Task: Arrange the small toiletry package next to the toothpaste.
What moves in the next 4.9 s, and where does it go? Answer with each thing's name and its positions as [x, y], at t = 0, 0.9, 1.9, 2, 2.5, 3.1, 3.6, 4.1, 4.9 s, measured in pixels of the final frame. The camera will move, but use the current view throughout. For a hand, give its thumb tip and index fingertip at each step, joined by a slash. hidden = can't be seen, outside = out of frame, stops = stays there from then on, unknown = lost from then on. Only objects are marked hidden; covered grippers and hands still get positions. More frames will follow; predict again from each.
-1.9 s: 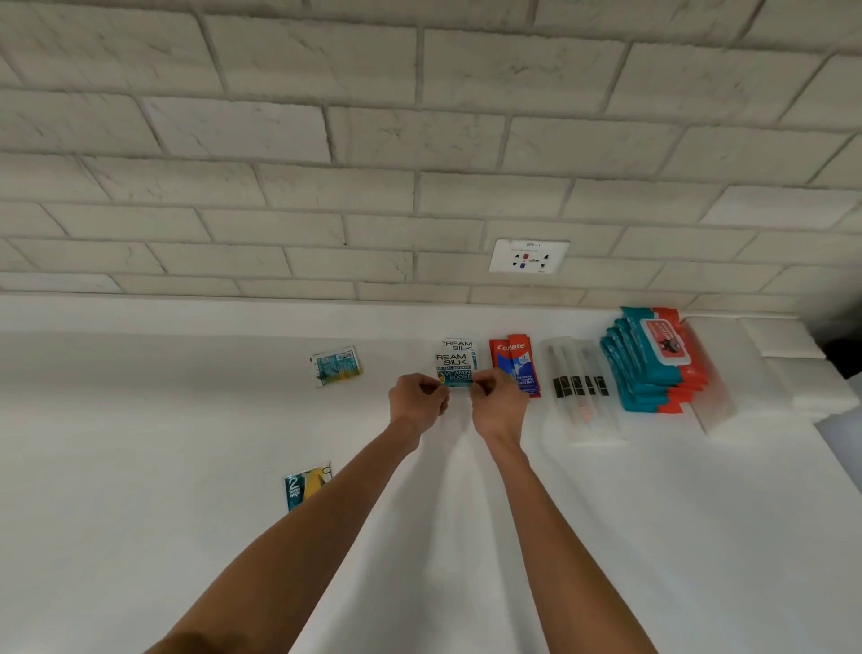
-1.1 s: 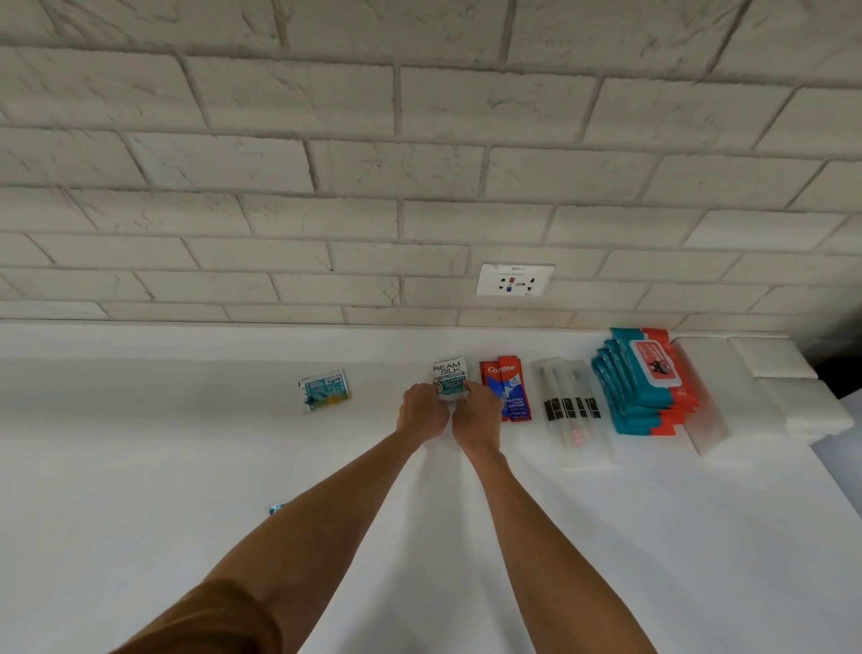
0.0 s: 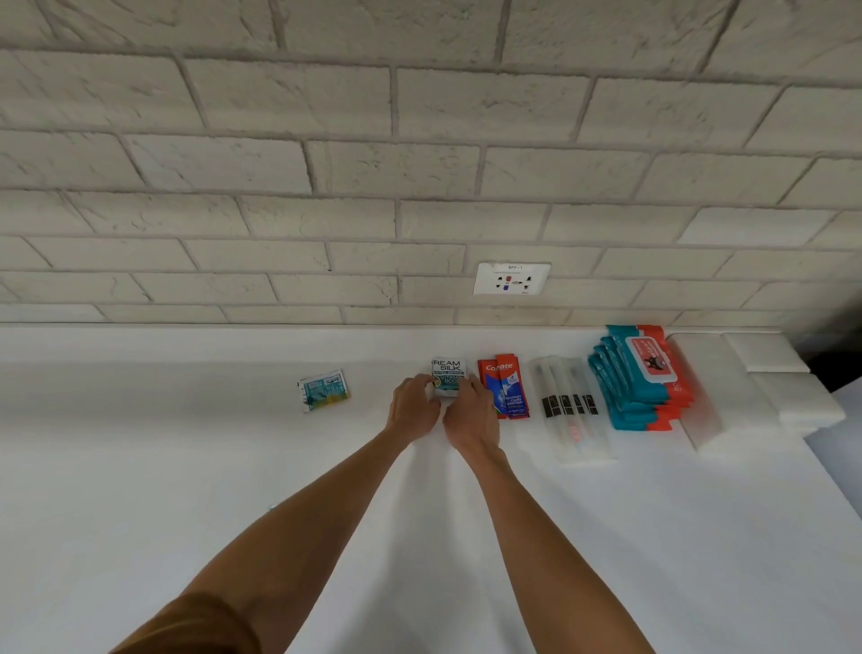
teal and yellow shampoo sachet: [287, 519] [290, 529] [377, 484] [384, 475] [399, 426] [412, 384] [415, 377] stops
left hand: [431, 398]/[430, 377] [278, 542]/[278, 516] [358, 564]/[358, 517] [368, 552]/[368, 508] [388, 493]/[386, 457] [399, 436]/[398, 405] [406, 425]/[401, 398] [403, 425]/[399, 394] [326, 411]/[324, 387]
right hand: [456, 401]/[461, 377] [322, 533]/[317, 510] [385, 544]/[384, 504] [394, 533]/[398, 496] [407, 488]/[418, 458] [413, 439]/[425, 416] [413, 429]/[427, 408] [413, 426]/[426, 407] [408, 466]/[419, 434]

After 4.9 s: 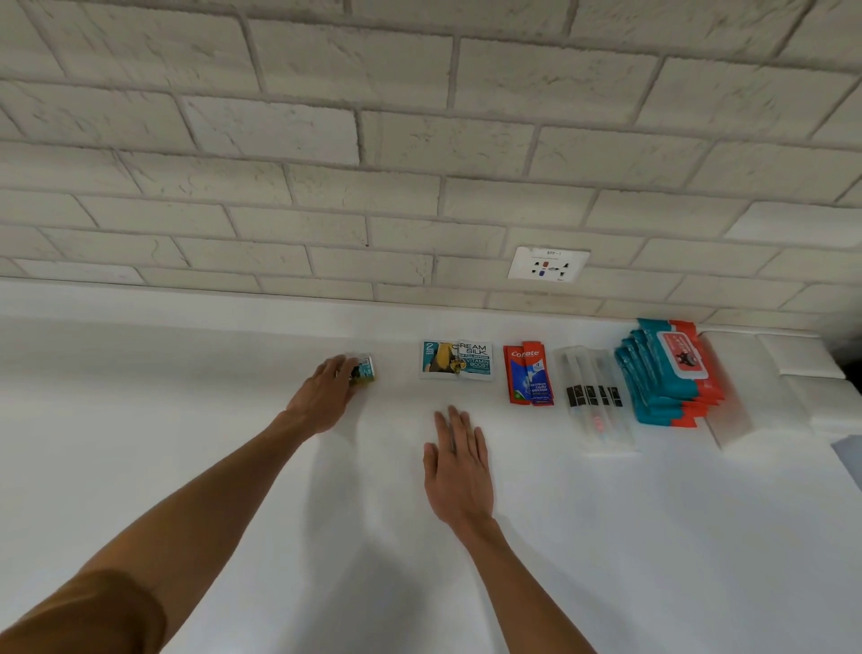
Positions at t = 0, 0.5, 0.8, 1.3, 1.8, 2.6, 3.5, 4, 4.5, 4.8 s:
teal and yellow shampoo sachet: [356, 371] [390, 468] [391, 485] [392, 475] [415, 446] [438, 367] [442, 359] stops
left hand: [354, 386]/[352, 363] [370, 501]/[376, 469] [384, 485]/[384, 480] [381, 480]/[372, 475] [399, 433]/[398, 435] [420, 387]/[419, 387] [424, 385]/[424, 371] [429, 389]/[427, 365] [443, 397]/[444, 358] [442, 398]/[440, 363]
right hand: [433, 444]/[444, 414] [426, 482]/[429, 453] [400, 492]/[395, 478] [415, 475]/[421, 474] [410, 477]/[414, 481] [451, 385]/[450, 385] [447, 383]/[453, 365] [455, 378]/[460, 356] [468, 381]/[478, 355] [467, 380]/[477, 355]

